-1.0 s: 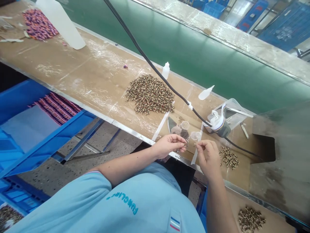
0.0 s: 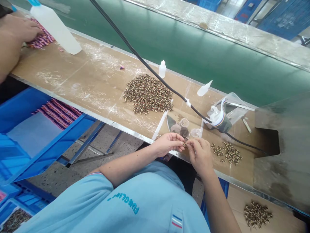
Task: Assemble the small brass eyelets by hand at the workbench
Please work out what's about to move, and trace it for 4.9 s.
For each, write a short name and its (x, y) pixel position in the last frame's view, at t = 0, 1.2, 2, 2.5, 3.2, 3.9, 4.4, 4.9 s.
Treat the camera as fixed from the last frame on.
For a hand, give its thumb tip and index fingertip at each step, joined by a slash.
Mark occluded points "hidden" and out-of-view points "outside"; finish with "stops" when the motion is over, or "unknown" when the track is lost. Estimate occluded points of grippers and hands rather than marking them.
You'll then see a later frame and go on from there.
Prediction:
small brass eyelet: (185, 143) (186, 146) (186, 149) (213, 146) hidden hidden hidden hidden
thin applicator pick: (186, 144) hidden hidden (191, 148) (188, 149) (187, 145) stops
left hand: (187, 144)/(183, 141) (188, 146)/(184, 143) (188, 148)/(185, 147) (188, 149)/(185, 146) (189, 149)/(185, 147) (188, 146)/(187, 146) (188, 147)/(186, 148) (187, 144)/(185, 149)
right hand: (188, 144)/(187, 145) (188, 149)/(187, 145) (188, 151)/(187, 150) (213, 149)/(212, 150) (204, 140)/(203, 142) (189, 146)/(187, 145) stops

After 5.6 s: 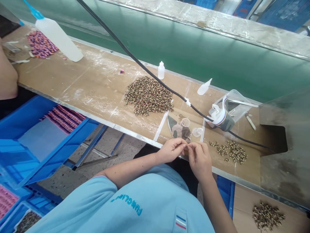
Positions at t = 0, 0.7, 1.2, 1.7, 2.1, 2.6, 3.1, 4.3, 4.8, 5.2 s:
thin applicator pick: (187, 145) (188, 144) (188, 146) (187, 145) (190, 145) (192, 149) (193, 148) (200, 144) (204, 137) (200, 131)
left hand: (187, 145)/(187, 149) (188, 145)/(189, 148) (185, 146)/(189, 149) (187, 145)/(188, 149) (189, 149)/(189, 148) (194, 154)/(190, 152) (183, 148)/(185, 149) (145, 112)/(147, 114) (186, 140)/(186, 140) (186, 143)/(186, 141)
right hand: (189, 147)/(187, 147) (189, 147)/(187, 146) (189, 148)/(188, 148) (191, 146)/(189, 148) (192, 147)/(189, 147) (191, 150)/(190, 150) (198, 149)/(194, 150) (202, 143)/(200, 146) (205, 137)/(204, 139) (203, 130)/(204, 134)

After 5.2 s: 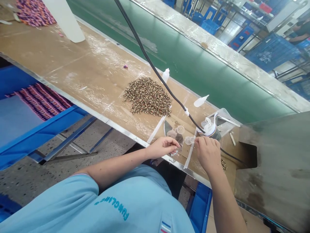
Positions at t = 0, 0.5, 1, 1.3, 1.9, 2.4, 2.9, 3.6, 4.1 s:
thin applicator pick: (193, 140) (191, 139) (192, 138) (191, 144) (180, 149) (179, 150) (179, 150) (180, 150) hidden
right hand: (196, 140)/(197, 144) (195, 140)/(196, 144) (196, 140)/(196, 144) (194, 146)/(193, 147) (182, 150)/(181, 152) stops

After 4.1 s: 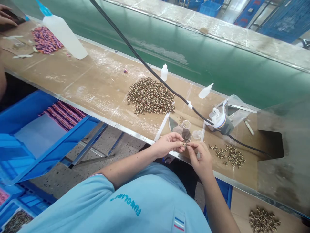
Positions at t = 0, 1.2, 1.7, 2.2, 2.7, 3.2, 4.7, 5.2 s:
small brass eyelet: (185, 144) (189, 148) (212, 150) hidden hidden hidden hidden hidden
small brass eyelet: hidden hidden hidden hidden (142, 111) (165, 123) (188, 147) (188, 147)
left hand: (186, 144)/(182, 141) (186, 150)/(184, 147) (170, 134)/(171, 134) (140, 113)/(144, 113) (140, 112)/(141, 113) (164, 124)/(164, 124) (191, 146)/(187, 146) (191, 146)/(188, 148)
right hand: (189, 147)/(187, 146) (191, 151)/(191, 151) (212, 151)/(214, 152) (209, 147)/(210, 148) (213, 145)/(212, 147) (206, 141)/(204, 143) (191, 147)/(189, 148) (191, 147)/(189, 148)

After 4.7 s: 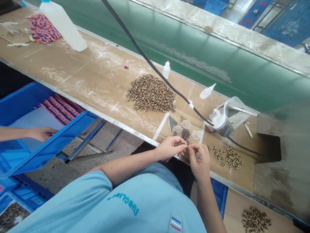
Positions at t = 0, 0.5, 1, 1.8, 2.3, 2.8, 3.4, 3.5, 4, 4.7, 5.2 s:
thin applicator pick: hidden hidden hidden hidden hidden (197, 143) (201, 136) (201, 136) (199, 134) stops
left hand: (190, 147)/(186, 147) (190, 146)/(187, 148) (187, 147)/(187, 148) (187, 147)/(187, 148) (188, 148)/(188, 148) (186, 141)/(185, 140) stops
right hand: (190, 147)/(188, 148) (190, 147)/(188, 148) (189, 147)/(187, 149) (190, 147)/(188, 148) (191, 147)/(189, 148) (199, 145)/(197, 146) (204, 137)/(204, 139) (204, 136)/(204, 138) (202, 134)/(204, 137) stops

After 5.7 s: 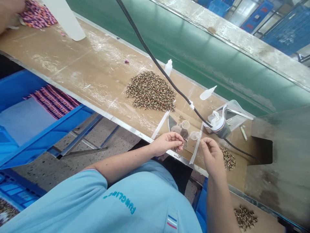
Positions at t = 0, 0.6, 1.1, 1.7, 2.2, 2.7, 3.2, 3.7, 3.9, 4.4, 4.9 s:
small brass eyelet: (184, 142) (184, 143) (184, 144) (183, 145) (184, 145) (184, 144) (184, 148) (184, 150) (196, 153) (231, 158) hidden
thin applicator pick: (199, 139) (188, 143) (186, 144) (185, 145) (186, 145) hidden hidden hidden (192, 150) (193, 154) hidden
left hand: (185, 143)/(182, 142) (186, 144)/(181, 141) (186, 144)/(181, 142) (186, 145)/(181, 143) (186, 145)/(181, 142) (186, 144)/(181, 142) (185, 150)/(182, 149) (185, 151)/(182, 148) (186, 153)/(185, 145) (189, 154)/(187, 148) (186, 152)/(186, 152)
right hand: (201, 141)/(200, 142) (190, 144)/(189, 146) (188, 145)/(186, 147) (187, 146)/(184, 147) (189, 148)/(185, 145) (188, 151)/(186, 144) (187, 153)/(185, 149) (187, 154)/(185, 151) (199, 156)/(197, 154) (233, 159)/(232, 156) (209, 98)/(214, 94)

